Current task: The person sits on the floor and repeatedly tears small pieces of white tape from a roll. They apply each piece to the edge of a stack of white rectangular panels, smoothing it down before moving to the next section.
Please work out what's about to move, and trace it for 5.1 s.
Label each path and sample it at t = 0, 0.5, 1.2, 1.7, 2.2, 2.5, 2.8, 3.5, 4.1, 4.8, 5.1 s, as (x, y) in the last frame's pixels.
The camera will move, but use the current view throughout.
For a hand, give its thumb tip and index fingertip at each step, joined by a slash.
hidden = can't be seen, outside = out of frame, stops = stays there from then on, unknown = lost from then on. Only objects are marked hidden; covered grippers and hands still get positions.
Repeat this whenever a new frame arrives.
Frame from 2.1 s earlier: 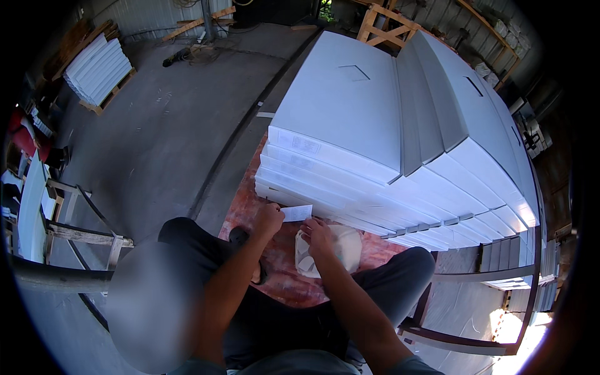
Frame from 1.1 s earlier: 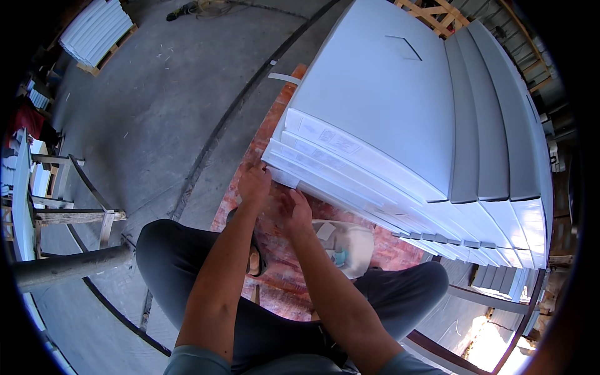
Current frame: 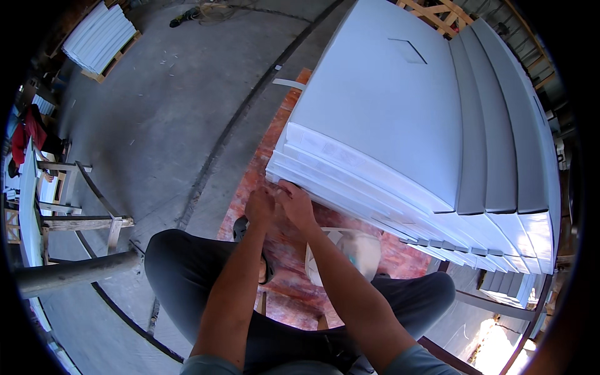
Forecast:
small stack of white labels: hidden hidden (318, 248) (323, 289) (326, 284) (325, 276) (326, 276) (318, 275) (315, 277) (313, 283) (310, 282)
left hand: (266, 191)/(266, 191) (274, 207)/(268, 207) (334, 218)/(337, 233) (341, 248)/(349, 274) (340, 242)/(349, 267) (333, 234)/(341, 252) (335, 234)/(343, 249) (341, 239)/(346, 249) (345, 250)/(348, 248) (347, 253)/(351, 250) (347, 255)/(350, 251)
right hand: (280, 193)/(282, 185) (263, 189)/(270, 175) (337, 234)/(337, 222) (340, 283)/(343, 272) (346, 273)/(346, 262) (343, 273)/(349, 255) (344, 271)/(351, 258) (357, 262)/(356, 256) (363, 255)/(358, 254) (369, 257)/(361, 253) (363, 259)/(357, 256)

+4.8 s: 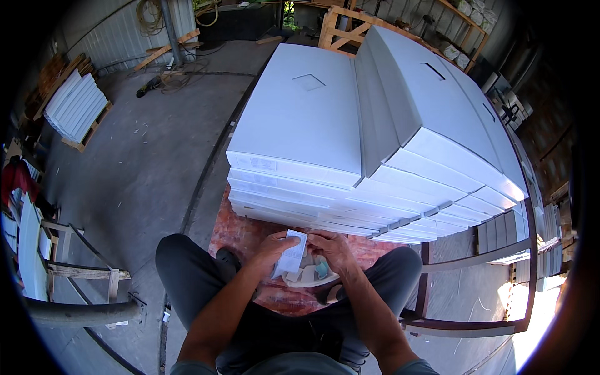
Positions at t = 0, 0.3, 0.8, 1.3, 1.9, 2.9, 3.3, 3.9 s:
white adhesive label: (293, 251) (291, 253) (290, 255) (289, 258) (287, 252) (303, 252) (300, 248) (317, 232)
left hand: (297, 239)/(302, 238) (297, 241)/(301, 239) (297, 245)/(300, 243) (298, 249)/(301, 247) (294, 241)/(296, 240) (296, 244)/(300, 243) (292, 246)/(292, 247) (294, 252)/(293, 257)
right hand: (312, 235)/(306, 235) (308, 238)/(304, 239) (308, 242)/(303, 242) (304, 246)/(305, 243) (306, 241)/(307, 237) (305, 241)/(303, 241) (315, 234)/(316, 233) (330, 225)/(333, 225)

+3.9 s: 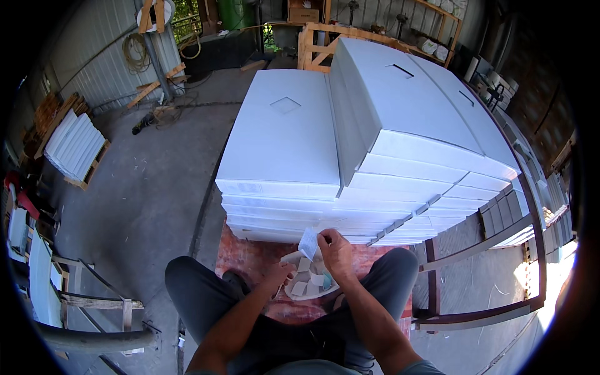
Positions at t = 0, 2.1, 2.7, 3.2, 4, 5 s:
white adhesive label: (308, 244) (254, 238) (252, 237) hidden hidden hidden
small stack of white labels: (277, 292) hidden hidden hidden (263, 268) (287, 283)
left hand: (293, 266)/(293, 271) (238, 236)/(236, 236) (239, 235)/(235, 234) (225, 252)/(225, 255) (263, 241)/(269, 249) (287, 254)/(303, 269)
right hand: (320, 236)/(323, 235) (261, 244)/(260, 244) (260, 238)/(260, 240) (236, 242)/(239, 235) (268, 252)/(271, 244) (301, 266)/(298, 268)

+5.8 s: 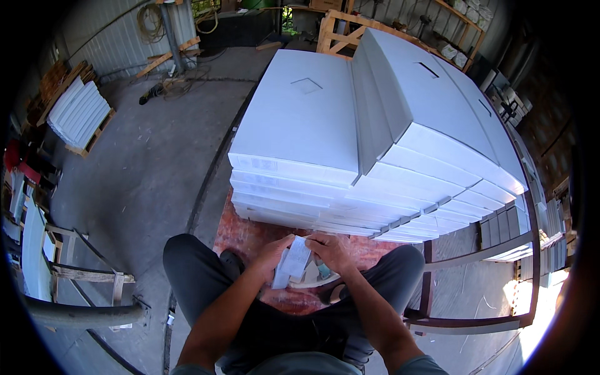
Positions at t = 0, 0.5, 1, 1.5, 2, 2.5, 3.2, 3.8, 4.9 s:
white adhesive label: (297, 257) (294, 256) (292, 257) (289, 260) (292, 261) (289, 255) (302, 252) (320, 224) (293, 241)
left hand: (290, 237)/(298, 246) (296, 243)/(302, 242) (295, 243)/(299, 241) (294, 247)/(297, 247) (296, 249)/(296, 248) (291, 243)/(294, 243) (296, 243)/(302, 245) (284, 253)/(282, 256) (284, 250)/(285, 254)
right hand: (309, 239)/(307, 243) (313, 235)/(305, 238) (309, 238)/(303, 239) (305, 246)/(303, 245) (304, 247)/(306, 245) (305, 242)/(306, 237) (306, 242)/(305, 242) (337, 219)/(337, 219) (307, 232)/(308, 232)

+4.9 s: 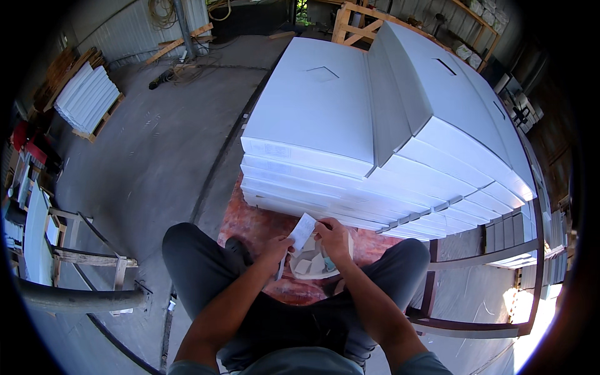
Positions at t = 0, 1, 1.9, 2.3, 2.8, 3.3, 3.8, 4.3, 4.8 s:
white adhesive label: (302, 232) (266, 220) (264, 214) (264, 209) (263, 206) hidden hidden hidden hidden
small stack of white labels: (280, 268) hidden (234, 234) (237, 231) (238, 234) (254, 235) (274, 236) (301, 236) (304, 260)
left hand: (292, 240)/(292, 244) (251, 220)/(250, 219) (250, 211)/(249, 211) (254, 206)/(249, 206) (251, 206)/(241, 210) (245, 226)/(243, 232) (268, 224)/(267, 230) (297, 202)/(312, 217) (308, 225)/(325, 246)
right hand: (318, 223)/(317, 222) (272, 223)/(273, 224) (273, 218)/(273, 219) (271, 214)/(271, 215) (269, 211)/(272, 215) (245, 215)/(249, 205) (279, 220)/(280, 219) (302, 225)/(304, 218) (317, 244)/(316, 240)

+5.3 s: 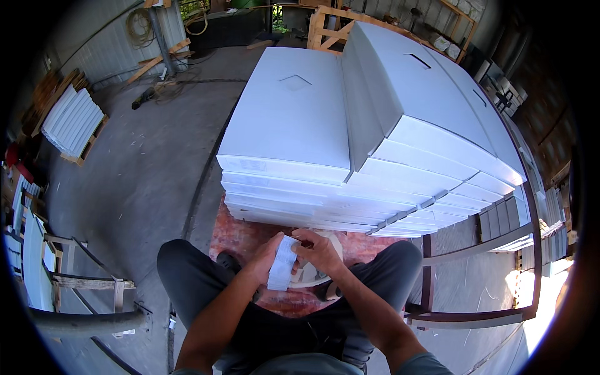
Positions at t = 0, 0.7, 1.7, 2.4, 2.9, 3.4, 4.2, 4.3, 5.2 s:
white adhesive label: hidden (290, 246) (283, 252) stops
small stack of white labels: (283, 263) (275, 267) (272, 273) (266, 273) (264, 274) hidden hidden hidden hidden
left hand: (281, 233)/(297, 249) (272, 229)/(287, 239) (284, 234)/(292, 232) (283, 236)/(285, 235) (283, 237)/(284, 238) stops
right hand: (295, 247)/(294, 240) (301, 231)/(300, 231) (304, 229)/(298, 233) (298, 233)/(293, 236) (293, 239)/(291, 241) stops

